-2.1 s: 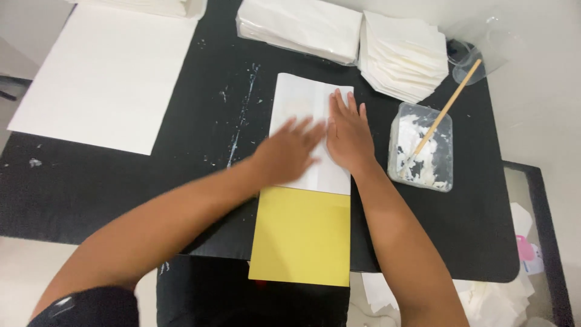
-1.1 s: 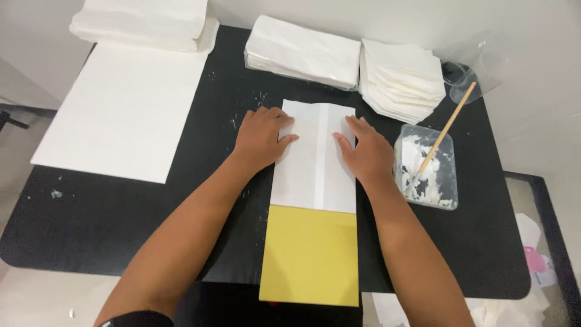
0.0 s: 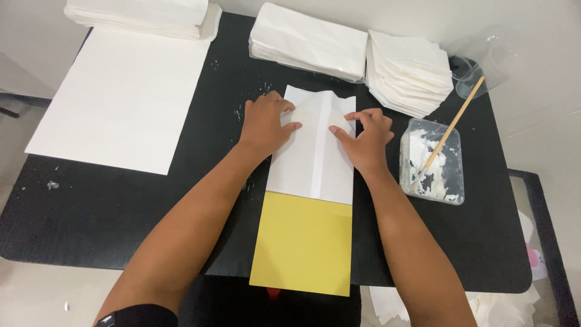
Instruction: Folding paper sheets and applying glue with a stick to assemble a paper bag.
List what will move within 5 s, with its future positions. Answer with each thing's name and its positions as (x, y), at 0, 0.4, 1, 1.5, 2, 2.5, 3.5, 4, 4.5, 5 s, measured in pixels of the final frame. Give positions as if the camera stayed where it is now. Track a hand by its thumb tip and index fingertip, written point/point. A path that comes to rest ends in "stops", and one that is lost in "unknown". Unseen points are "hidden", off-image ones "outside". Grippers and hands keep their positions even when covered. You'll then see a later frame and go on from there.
left hand: (294, 124)/(291, 109) (297, 123)/(298, 106) (305, 119)/(307, 106) (312, 140)/(316, 129) (316, 157)/(323, 148) (308, 172)/(316, 158) (319, 161)/(329, 111) (317, 164)/(330, 106) (315, 165)/(329, 102) (320, 163)/(329, 102)
right hand: (334, 128)/(346, 122) (332, 126)/(344, 118) (334, 127)/(340, 113) (337, 139)/(330, 127) (345, 141)/(328, 121) (315, 143)/(323, 121) (318, 143)/(327, 120) (315, 150)/(331, 117) (322, 141)/(344, 110) (312, 161)/(333, 116)

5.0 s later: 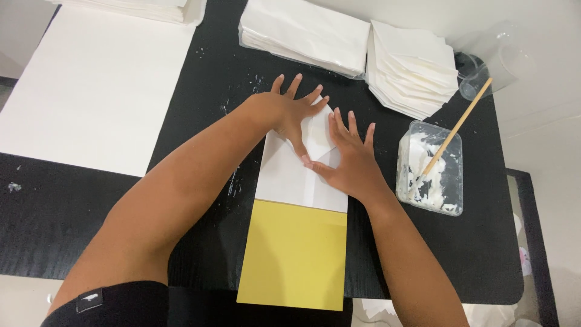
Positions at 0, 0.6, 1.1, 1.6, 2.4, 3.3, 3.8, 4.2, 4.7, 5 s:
white paper bag with yellow card insert: (302, 193) (302, 193) (302, 192) (301, 191) (301, 195) (303, 193) (302, 197) (303, 223) stops
left hand: (314, 169)/(326, 101) (311, 166)/(327, 103) (307, 169)/(326, 103) (305, 169)/(327, 104) (294, 185)/(300, 155) (295, 155)/(299, 143) (296, 161)/(299, 151) (298, 184)/(301, 165) (304, 170)/(307, 161) (302, 166)/(303, 152)
right hand: (306, 165)/(330, 117) (317, 157)/(324, 124) (316, 158)/(323, 124) (309, 161)/(329, 119) (319, 161)/(322, 133) (312, 164)/(307, 159) (311, 163)/(306, 164) (310, 184)/(304, 185) (311, 163)/(307, 158) (312, 154)/(307, 149)

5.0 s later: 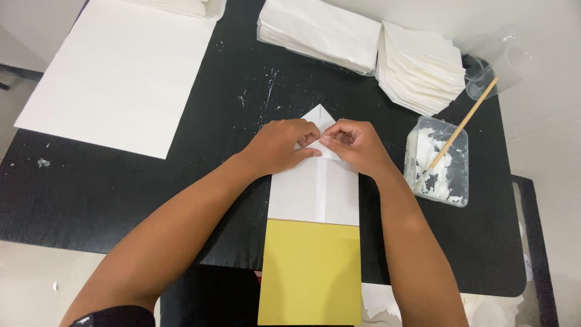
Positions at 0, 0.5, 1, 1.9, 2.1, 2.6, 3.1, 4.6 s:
white paper bag with yellow card insert: (314, 207) (315, 208) (315, 207) (319, 200) (319, 200) (316, 201) (323, 223) (335, 218)
left hand: (316, 153)/(317, 141) (314, 153)/(315, 144) (310, 150)/(309, 133) (317, 145)/(312, 107) (314, 142)/(314, 109) (317, 144)/(312, 119) (320, 147)/(309, 143) (305, 134)/(309, 144)
right hand: (325, 143)/(320, 138) (321, 140)/(320, 133) (325, 147)/(348, 129) (335, 139)/(355, 110) (334, 139)/(355, 108) (332, 148)/(350, 104) (316, 164)/(325, 125) (327, 157)/(333, 122)

